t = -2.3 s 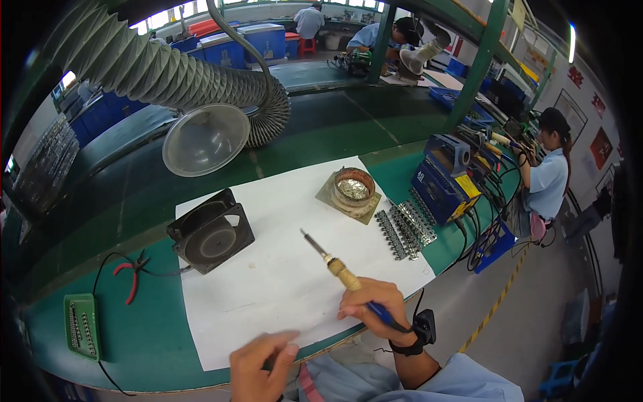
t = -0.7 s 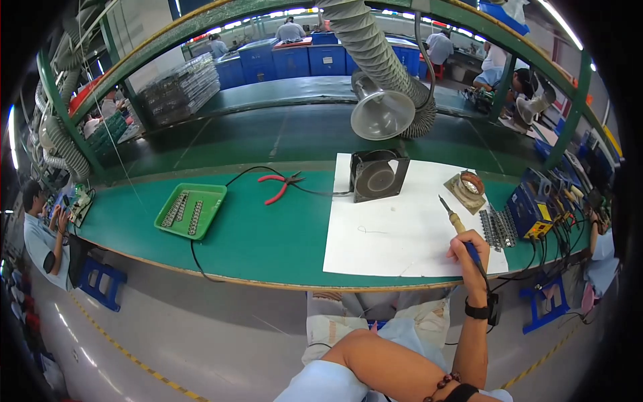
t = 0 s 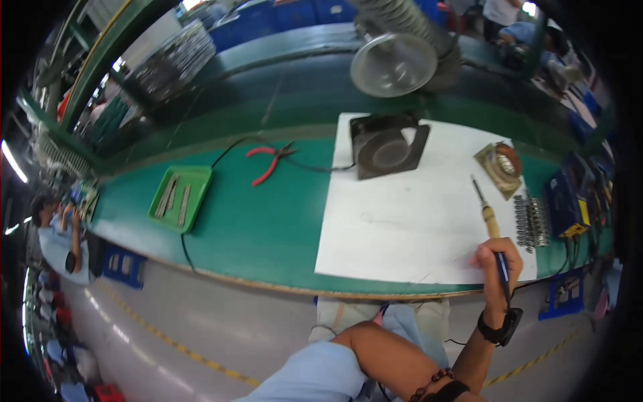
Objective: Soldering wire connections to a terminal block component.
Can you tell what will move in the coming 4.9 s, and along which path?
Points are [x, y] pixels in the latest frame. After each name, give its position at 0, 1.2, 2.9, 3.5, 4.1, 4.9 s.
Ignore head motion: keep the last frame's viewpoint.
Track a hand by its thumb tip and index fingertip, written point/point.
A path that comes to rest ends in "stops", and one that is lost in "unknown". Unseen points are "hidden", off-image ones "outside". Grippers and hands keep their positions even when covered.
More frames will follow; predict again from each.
soldering iron with tan and blue handle: [492, 227] [499, 240] [507, 219] [504, 227] [515, 236] [537, 215]
right hand: [481, 248]/[480, 252] [486, 260]/[487, 261] [493, 252]/[492, 256] [503, 253]/[500, 259] [504, 263]/[503, 262] [511, 240]/[524, 233]

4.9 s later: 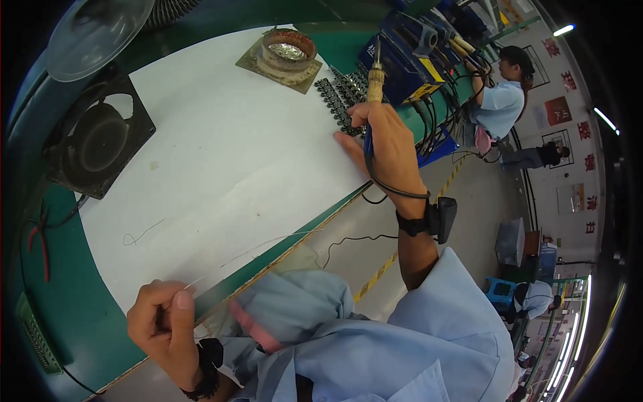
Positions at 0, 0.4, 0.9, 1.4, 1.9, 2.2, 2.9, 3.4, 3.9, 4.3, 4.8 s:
soldering iron with tan and blue handle: [375, 94] [354, 130] [322, 160] [319, 125] [276, 154] [252, 168] [278, 208] [266, 194] [273, 146] [328, 130] [274, 152]
long thin solder wire: [251, 249] [189, 280] [205, 216] [150, 229] [131, 262] [158, 230] [232, 274] [233, 284] [218, 239] [184, 234] [246, 222]
metal terminal strip: [336, 106] [301, 145] [241, 202] [235, 208] [220, 205] [217, 208] stops
left hand: [183, 290]/[182, 294] [173, 292]/[173, 293] [149, 297]/[153, 297] [131, 288]/[140, 291] [120, 298]/[127, 306] [123, 293]/[129, 304] [222, 307]/[210, 314] [224, 300]/[206, 298] [220, 290]/[197, 288] [173, 288]/[154, 284] [232, 273]/[215, 261]
right hand: [348, 136]/[363, 122] [318, 177]/[337, 162] [289, 207]/[301, 195] [269, 185]/[279, 170] [243, 242]/[249, 207] [241, 241]/[244, 217] [242, 277]/[258, 270] [247, 283]/[259, 258] [263, 224]/[255, 179] [348, 143]/[321, 111] [264, 208]/[250, 198]

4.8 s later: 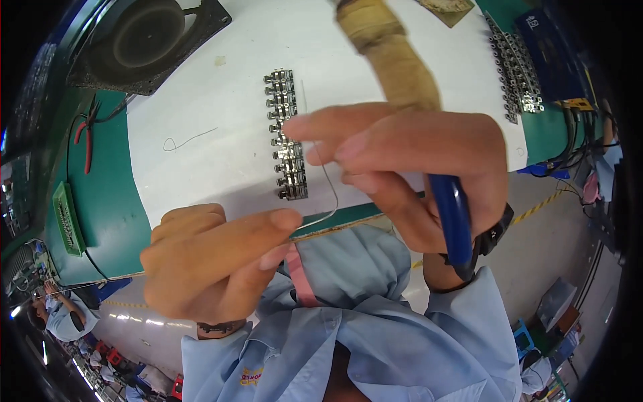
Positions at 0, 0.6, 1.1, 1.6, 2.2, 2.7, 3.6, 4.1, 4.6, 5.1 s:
soldering iron with tan and blue handle: [407, 85] [374, 99] [453, 82] [454, 98] [433, 95] [408, 90] [450, 59] [456, 24] [430, 27] [431, 33]
long thin solder wire: [327, 176] [313, 175] [213, 139] [253, 134] [263, 136] [263, 136] [265, 141] [266, 140] [267, 138] [266, 132]
left hand: [281, 235]/[258, 218] [291, 225]/[285, 218] [209, 196]/[182, 192] [250, 191]/[229, 182] [257, 195]/[240, 179] stops
right hand: [362, 163]/[344, 145] [363, 156]/[339, 144] [394, 104]/[338, 74] [470, 109]/[428, 79] [489, 117]/[454, 91] [462, 109]/[439, 67] [542, 114]/[484, 54] [535, 30]/outside [501, 39]/[432, 1] [508, 48]/[455, 14]

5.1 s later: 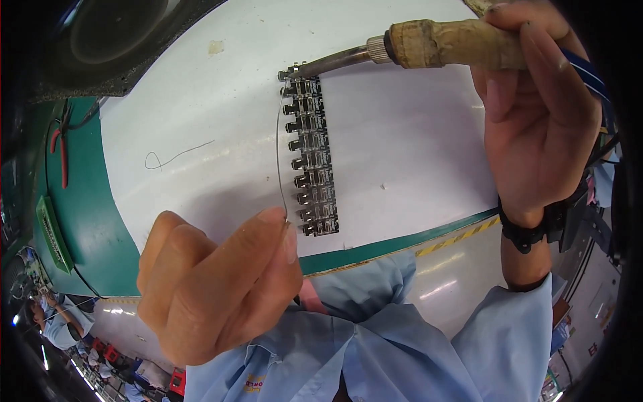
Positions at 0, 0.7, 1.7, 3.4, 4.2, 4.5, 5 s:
soldering iron with tan and blue handle: [487, 45] [518, 59] [484, 79] [483, 72] [525, 84] [513, 98] [495, 96]
long thin solder wire: [278, 149] [281, 156] [289, 158] [291, 154] [295, 160] [296, 157] [298, 154]
left hand: [268, 224]/[254, 217] [268, 232]/[257, 228] [272, 227]/[272, 224] [273, 222]/[273, 212] [273, 220]/[277, 210] [275, 218]/[280, 206] [275, 218]/[281, 204]
right hand: [567, 87]/[521, 34] [565, 90]/[530, 50] [561, 96]/[529, 66] [569, 113]/[536, 81] [581, 95]/[559, 62] [585, 104]/[568, 69] [580, 101]/[564, 70]

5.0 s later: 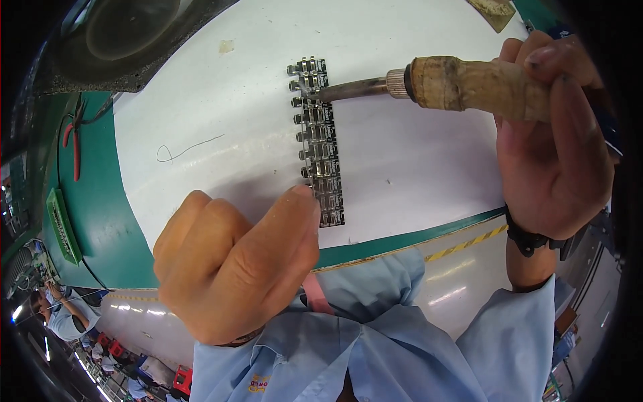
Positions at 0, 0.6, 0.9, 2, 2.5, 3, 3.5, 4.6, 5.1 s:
soldering iron with tan and blue handle: [497, 87] [485, 93] [484, 97] [482, 70] [499, 76] [491, 94] [482, 94] stops
left hand: [280, 211]/[284, 194] [281, 209]/[285, 195] [283, 204]/[287, 191] [283, 203]/[287, 190] [284, 209]/[289, 194] [284, 209]/[289, 194] [285, 202]/[290, 189] [287, 203]/[292, 190] [286, 196]/[291, 184]
right hand: [582, 88]/[563, 56] [569, 98]/[537, 56] [574, 106]/[537, 72] [566, 92]/[542, 63] [562, 99]/[545, 80] [558, 103]/[545, 95] [550, 110]/[537, 105] [566, 117]/[542, 85] [562, 119]/[539, 88]

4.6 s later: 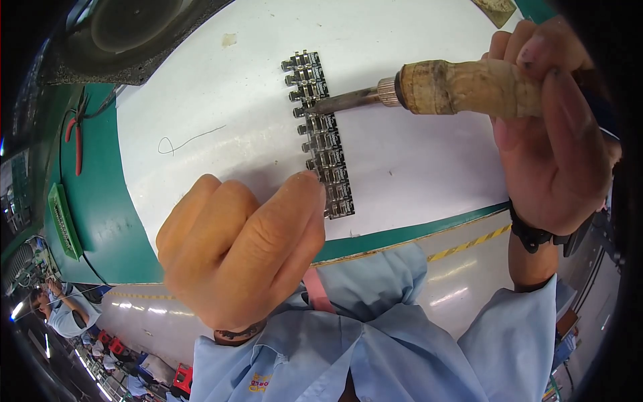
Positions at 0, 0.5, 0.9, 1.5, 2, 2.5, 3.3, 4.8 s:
soldering iron with tan and blue handle: [484, 87] [482, 85] [500, 80] [487, 96] [481, 106] [492, 108] [485, 107] hidden
right hand: [566, 107]/[540, 74] [562, 109]/[538, 77] [559, 97]/[532, 65] [559, 109]/[541, 82] [552, 105]/[533, 77] [562, 116]/[543, 86] [566, 122]/[548, 96] unknown

